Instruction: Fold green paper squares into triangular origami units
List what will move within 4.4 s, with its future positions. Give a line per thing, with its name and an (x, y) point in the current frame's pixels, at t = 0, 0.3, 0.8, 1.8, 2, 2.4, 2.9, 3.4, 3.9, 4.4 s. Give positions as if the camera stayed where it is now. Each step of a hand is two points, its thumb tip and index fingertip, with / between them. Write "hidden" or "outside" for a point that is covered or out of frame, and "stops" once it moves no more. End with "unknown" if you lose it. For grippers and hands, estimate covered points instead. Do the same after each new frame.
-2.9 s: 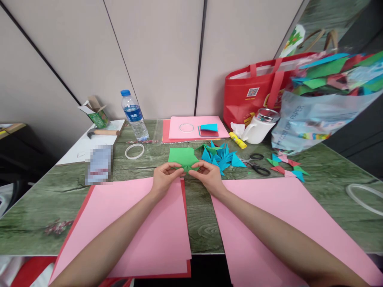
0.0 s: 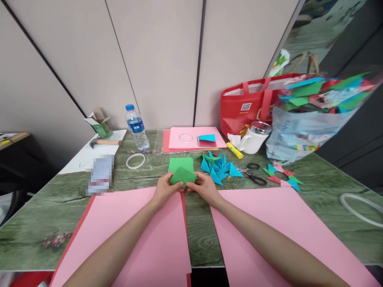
green origami paper: (183, 176) (183, 178) (181, 183) (188, 185) (186, 182) (183, 180) (184, 181) stops
left hand: (185, 182)/(183, 177) (179, 174)/(178, 182) (180, 175)/(183, 177) (189, 186)/(187, 191) (186, 183)/(186, 185) (185, 182)/(182, 183) (183, 180)/(184, 178) (185, 182)/(182, 184) (190, 186)/(183, 187) (191, 188)/(185, 191)

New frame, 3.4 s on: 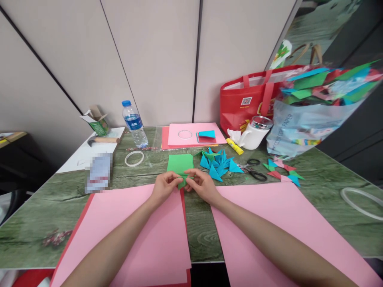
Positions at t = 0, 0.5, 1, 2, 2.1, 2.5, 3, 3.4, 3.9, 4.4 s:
green origami paper: (183, 180) (185, 177) (184, 179) (194, 151) stops
green origami paper: (180, 163) (180, 163) (180, 163) (180, 163) (180, 168) (181, 168) (178, 168) (180, 175) stops
left hand: (184, 179)/(181, 182) (189, 183)/(182, 184) (189, 185)/(184, 188) (174, 176)/(176, 170) (173, 175)/(176, 171) (175, 176)/(178, 169) (181, 176)/(169, 156) (179, 174)/(176, 170) (181, 177)/(178, 166) (180, 175)/(175, 167)
right hand: (186, 180)/(185, 177) (188, 177)/(186, 174) (186, 182)/(188, 181) (197, 171)/(199, 156) (194, 173)/(190, 163) (194, 174)/(191, 171) (191, 177)/(189, 176) (190, 177)/(190, 163) (191, 176)/(190, 169) (191, 176)/(189, 170)

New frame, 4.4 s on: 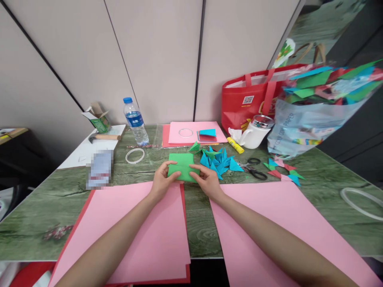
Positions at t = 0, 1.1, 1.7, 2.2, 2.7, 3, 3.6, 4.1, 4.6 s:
left hand: (181, 172)/(176, 164) (177, 169)/(177, 165) (177, 169)/(176, 165) (177, 169)/(176, 168) (177, 169)/(175, 168) (175, 169)/(174, 169) stops

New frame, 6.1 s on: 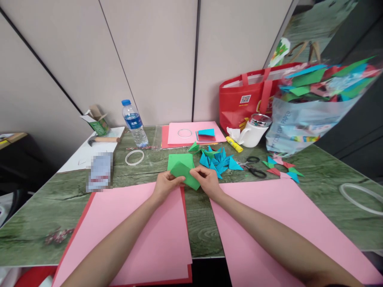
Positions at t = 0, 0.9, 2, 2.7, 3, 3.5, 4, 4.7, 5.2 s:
left hand: (185, 178)/(184, 176) (178, 171)/(181, 179) (191, 177)/(190, 188) (194, 182)/(197, 197) (193, 183)/(195, 198) (196, 186)/(192, 197) (186, 176)/(188, 193) (176, 169)/(184, 175) (186, 177)/(177, 161)
right hand: (192, 172)/(191, 176) (193, 170)/(192, 173) (193, 169)/(192, 171) (192, 169)/(192, 171) (192, 169)/(191, 172) (193, 168)/(193, 170) (191, 171)/(191, 174) (195, 168)/(193, 170) (184, 185)/(183, 170)

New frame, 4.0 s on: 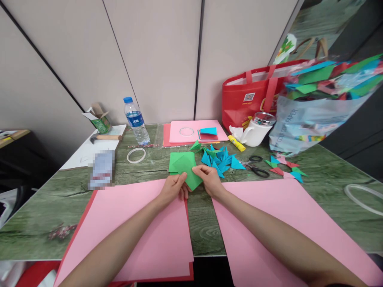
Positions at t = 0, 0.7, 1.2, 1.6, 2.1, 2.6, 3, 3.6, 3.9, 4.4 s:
left hand: (188, 174)/(190, 192) (177, 167)/(186, 173) (187, 175)/(179, 159) (188, 175)/(182, 161) (182, 172)/(181, 170) (185, 174)/(184, 178) (183, 176)/(188, 170) (187, 175)/(186, 173) stops
right hand: (193, 169)/(193, 173) (197, 167)/(194, 168) (186, 183)/(185, 168) (190, 174)/(187, 165) (198, 167)/(197, 163) (190, 180)/(189, 174) (192, 173)/(192, 170) (192, 173)/(193, 163) (191, 174)/(193, 166) (192, 173)/(193, 167)

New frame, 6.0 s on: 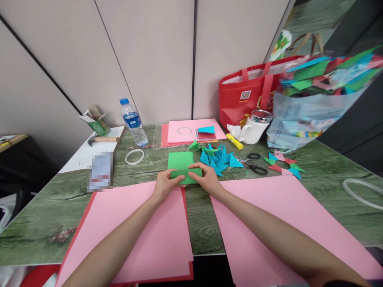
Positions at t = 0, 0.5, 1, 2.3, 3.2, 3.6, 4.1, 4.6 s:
left hand: (185, 177)/(184, 174) (189, 180)/(185, 177) (188, 178)/(184, 176) (186, 174)/(182, 180) (192, 179)/(192, 190) (192, 178)/(193, 192) (193, 179)/(194, 193) (197, 185)/(197, 197)

